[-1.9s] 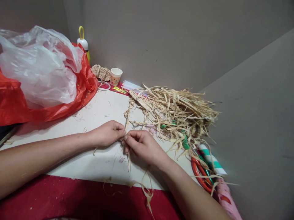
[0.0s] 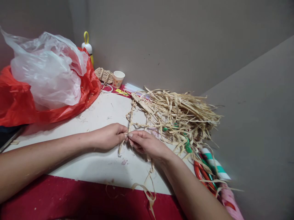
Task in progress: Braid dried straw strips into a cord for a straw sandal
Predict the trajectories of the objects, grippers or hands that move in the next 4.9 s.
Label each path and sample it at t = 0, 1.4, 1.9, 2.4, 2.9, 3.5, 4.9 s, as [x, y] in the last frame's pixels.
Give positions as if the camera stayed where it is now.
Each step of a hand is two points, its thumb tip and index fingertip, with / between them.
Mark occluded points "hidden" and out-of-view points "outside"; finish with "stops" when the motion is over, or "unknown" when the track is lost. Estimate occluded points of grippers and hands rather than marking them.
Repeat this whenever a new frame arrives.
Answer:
left hand: [129, 138]/[127, 144] [122, 163]/[121, 171] [128, 137]/[125, 143] [129, 137]/[122, 143] [128, 138]/[124, 145] [131, 138]/[127, 144] [119, 148]/[118, 149]
right hand: [128, 133]/[133, 144] [126, 140]/[125, 145] [128, 140]/[129, 144] [128, 140]/[132, 147] [125, 141]/[127, 151] [127, 175]/[137, 185] [124, 138]/[134, 146]

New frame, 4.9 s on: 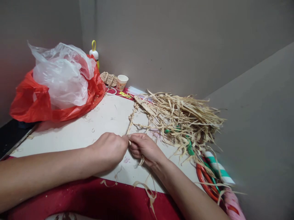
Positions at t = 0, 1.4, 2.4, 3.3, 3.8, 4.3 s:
short straw strip: hidden hidden [154, 157] [147, 129] [137, 143] hidden
left hand: [122, 145]/[122, 147] [130, 137]/[130, 141] [126, 138]/[126, 141] [128, 137]/[127, 139] [130, 136]/[127, 139] [127, 137]/[127, 140]
right hand: [127, 136]/[136, 145] [129, 139]/[129, 146] [162, 146]/[155, 148] [154, 134]/[156, 132] [147, 132]/[132, 127] [193, 105]/[195, 108]

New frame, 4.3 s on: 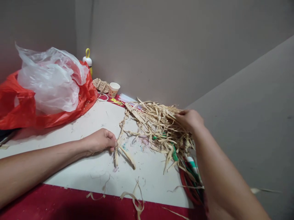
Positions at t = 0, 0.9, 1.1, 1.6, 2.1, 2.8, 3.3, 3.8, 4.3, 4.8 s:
long straw strip: hidden hidden [193, 105] [140, 144] [138, 142] [140, 150] [129, 180] [126, 175] [127, 175] [124, 177]
left hand: [117, 145]/[117, 147] [117, 145]/[118, 147] [117, 145]/[117, 148] [117, 145]/[117, 148] [117, 145]/[118, 147] [118, 145]/[118, 147] [117, 145]/[118, 148] [117, 145]/[117, 148] [122, 141]/[118, 149] [119, 144]/[118, 147]

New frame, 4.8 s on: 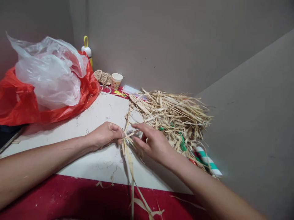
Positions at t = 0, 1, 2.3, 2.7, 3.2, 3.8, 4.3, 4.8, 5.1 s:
braided straw cord: [126, 127] [127, 129] [128, 128] [127, 129] [125, 133] [126, 137] [125, 137] [130, 131] [131, 137]
long straw strip: [131, 168] [131, 170] [140, 179] [142, 180] [136, 186] [133, 195] [135, 193] [140, 186] [146, 195]
left hand: [125, 136]/[124, 140] [127, 138]/[125, 142] [129, 139]/[128, 139] [124, 141]/[126, 142] [120, 144]/[123, 149] [114, 158]/[118, 148] [120, 151]/[114, 152] [128, 147]/[124, 151] [126, 150]/[124, 153]
right hand: [137, 137]/[133, 131] [129, 140]/[132, 148] [126, 135]/[126, 144] [124, 137]/[127, 147] [123, 142]/[123, 151] [124, 145]/[133, 150] [122, 146]/[132, 153] [125, 145]/[131, 150] [125, 152]/[132, 153]

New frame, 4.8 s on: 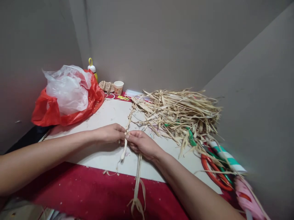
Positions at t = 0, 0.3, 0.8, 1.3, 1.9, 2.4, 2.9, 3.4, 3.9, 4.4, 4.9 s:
long straw strip: [139, 170] [145, 178] [150, 176] [138, 184] [135, 182] [97, 162] stops
straw strip: hidden hidden hidden hidden hidden hidden [150, 123] [156, 146] [149, 161] [148, 160] [161, 184]
right hand: [124, 137]/[131, 142] [124, 142]/[132, 144] [128, 140]/[128, 146] [127, 143]/[127, 152] [119, 159]/[124, 163] [156, 117]/[155, 118] [145, 121]/[143, 118] [141, 133]/[143, 135] [141, 152]/[149, 157] [134, 146]/[139, 146] [129, 139]/[131, 146]

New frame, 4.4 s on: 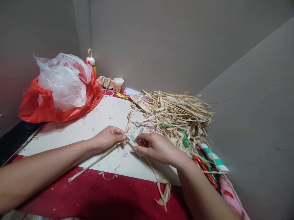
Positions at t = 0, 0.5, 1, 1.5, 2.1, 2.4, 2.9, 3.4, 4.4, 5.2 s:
long straw strip: [95, 162] [95, 162] [95, 162] [94, 162] [93, 164] [94, 164] [94, 167] [93, 174] [97, 165] [91, 156]
straw strip: [149, 163] [162, 187] [163, 191] [154, 186] [151, 178] [152, 176] [149, 168] [149, 172] [148, 170] [148, 168]
left hand: [129, 138]/[127, 145] [129, 138]/[126, 145] [129, 138]/[127, 144] [128, 138]/[126, 144] [127, 140]/[127, 145] [127, 140]/[128, 145] [125, 141]/[129, 147] [125, 148]/[129, 147] [126, 139]/[126, 141] [127, 137]/[125, 137]
right hand: [135, 147]/[139, 147] [130, 140]/[131, 147] [130, 143]/[131, 146] [127, 143]/[126, 146] [127, 137]/[127, 147] [129, 137]/[131, 147] [126, 138]/[129, 146] [126, 141]/[131, 151] [125, 139]/[123, 144] [125, 139]/[123, 145]

